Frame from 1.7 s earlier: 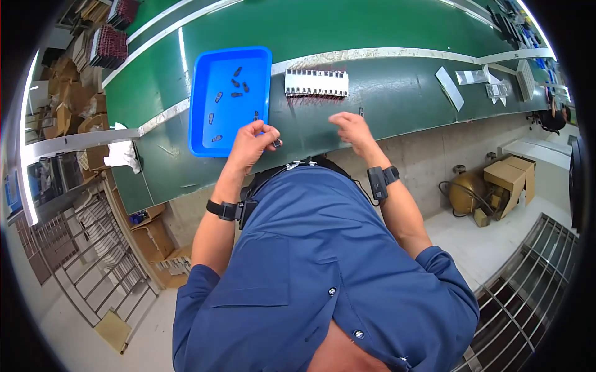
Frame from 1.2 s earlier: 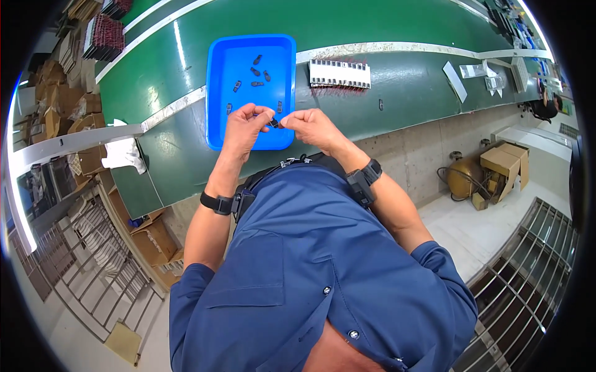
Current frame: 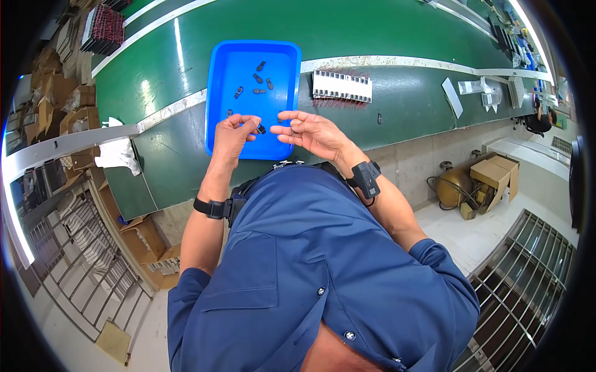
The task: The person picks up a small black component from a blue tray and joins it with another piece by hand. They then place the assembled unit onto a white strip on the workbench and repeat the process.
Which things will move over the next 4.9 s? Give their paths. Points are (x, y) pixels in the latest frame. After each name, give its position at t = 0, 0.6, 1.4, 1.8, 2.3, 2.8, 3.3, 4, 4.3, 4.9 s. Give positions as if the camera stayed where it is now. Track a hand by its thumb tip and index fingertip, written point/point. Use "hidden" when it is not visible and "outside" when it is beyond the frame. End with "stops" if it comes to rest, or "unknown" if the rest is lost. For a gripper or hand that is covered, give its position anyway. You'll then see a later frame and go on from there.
small black plastic component: (261, 129) (278, 131) (291, 134) (290, 135) (284, 134) stops
tiny part with thin wire leads: hidden hidden hidden hidden (302, 137) (293, 143) (295, 135) (289, 135) stops
left hand: (258, 119)/(258, 118) (277, 121)/(275, 120) (288, 125)/(285, 124) (286, 126)/(283, 126) (279, 128)/(276, 128) (275, 130)/(273, 130) (275, 130)/(270, 130) (277, 130)/(274, 130) stops
right hand: (294, 124)/(282, 117) (316, 134)/(309, 124) (329, 138)/(321, 127) (322, 139)/(318, 127) (315, 133)/(311, 132) (306, 139)/(301, 141) (307, 137)/(301, 136) (294, 136)/(292, 135) stops

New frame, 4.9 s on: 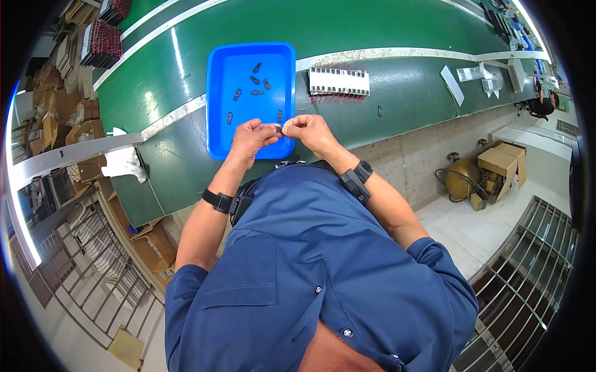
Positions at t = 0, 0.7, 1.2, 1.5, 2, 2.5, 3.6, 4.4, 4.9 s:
left hand: (274, 127)/(271, 126) (274, 128)/(271, 126) (274, 126)/(270, 126) (273, 126)/(271, 126) (273, 130)/(272, 126) (274, 124)/(271, 126) (278, 123)/(276, 126) (276, 124)/(276, 123) (286, 122)/(287, 122)

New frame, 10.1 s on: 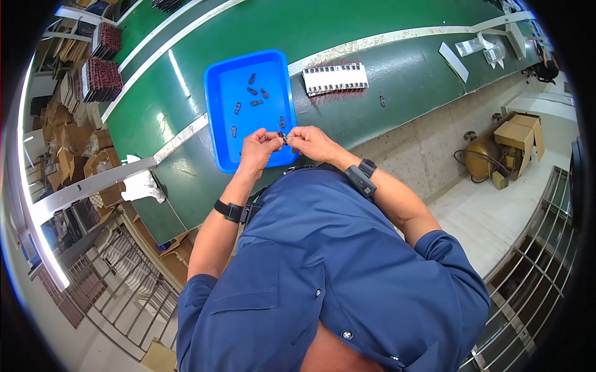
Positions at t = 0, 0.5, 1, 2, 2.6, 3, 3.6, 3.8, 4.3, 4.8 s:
small black plastic component: (283, 138) (291, 134) (286, 132) (287, 133) (285, 132) (288, 131) (288, 133) (294, 131) (284, 131) (288, 123)
left hand: (282, 139)/(274, 138) (282, 135)/(278, 133) (282, 132)/(278, 133) (283, 133)/(281, 132) (284, 130)/(282, 130) (287, 135)/(289, 137) (285, 136)/(290, 137) (291, 134)/(295, 136) (284, 129)/(288, 133) (285, 120)/(290, 119)
right hand: (289, 140)/(291, 147) (288, 135)/(291, 142) (291, 135)/(291, 140) (291, 132)/(290, 136) (292, 127)/(290, 130) (293, 127)/(288, 125) (292, 127)/(289, 129) (297, 125)/(295, 127) (290, 127)/(290, 130) (286, 132)/(284, 138)

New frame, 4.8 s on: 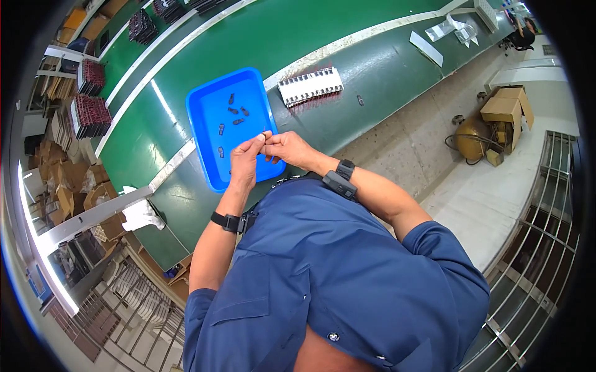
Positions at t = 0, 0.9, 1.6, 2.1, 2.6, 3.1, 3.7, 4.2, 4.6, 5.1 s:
small black plastic component: (264, 139) (264, 147) (264, 146) (263, 146) (261, 139) (269, 140) (268, 143) (268, 145) (269, 149) (269, 152)
left hand: (261, 137)/(266, 135) (259, 141)/(261, 141) (257, 139)/(259, 140) (258, 141)/(260, 141) (260, 140)/(263, 138) (265, 144)/(268, 145) (265, 145)/(269, 150) (265, 148)/(270, 152) (266, 147)/(270, 150) (268, 151)/(269, 157)
right hand: (263, 148)/(263, 154) (268, 155)/(273, 160) (267, 148)/(270, 154) (269, 153)/(271, 158) (267, 146)/(268, 153) (272, 137)/(270, 139) (271, 139)/(271, 141) (272, 142)/(272, 145) (273, 145)/(272, 147) (273, 148)/(273, 150)

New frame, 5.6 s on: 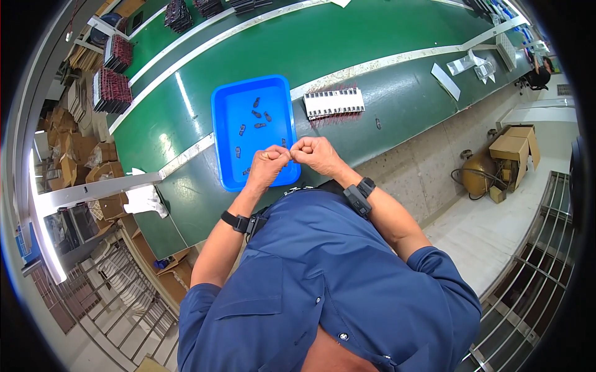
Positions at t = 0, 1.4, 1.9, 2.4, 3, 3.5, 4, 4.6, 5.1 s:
small black plastic component: (290, 154) (273, 174) (280, 172) (261, 191) (243, 194) (241, 186) (247, 180) (253, 175) (255, 169)
left hand: (289, 155)/(288, 166) (274, 175)/(273, 173) (281, 174)/(278, 171) (262, 193)/(260, 192) (245, 194)/(243, 193) (241, 186)/(235, 187) (244, 178)/(239, 179) (248, 167)/(245, 169) (246, 163)/(244, 166)
right hand: (294, 153)/(293, 154) (278, 179)/(283, 183) (287, 177)/(292, 181) (268, 195)/(273, 200) (251, 201)/(253, 194) (244, 193)/(245, 184) (250, 185)/(250, 177) (257, 176)/(256, 169) (261, 174)/(259, 166)

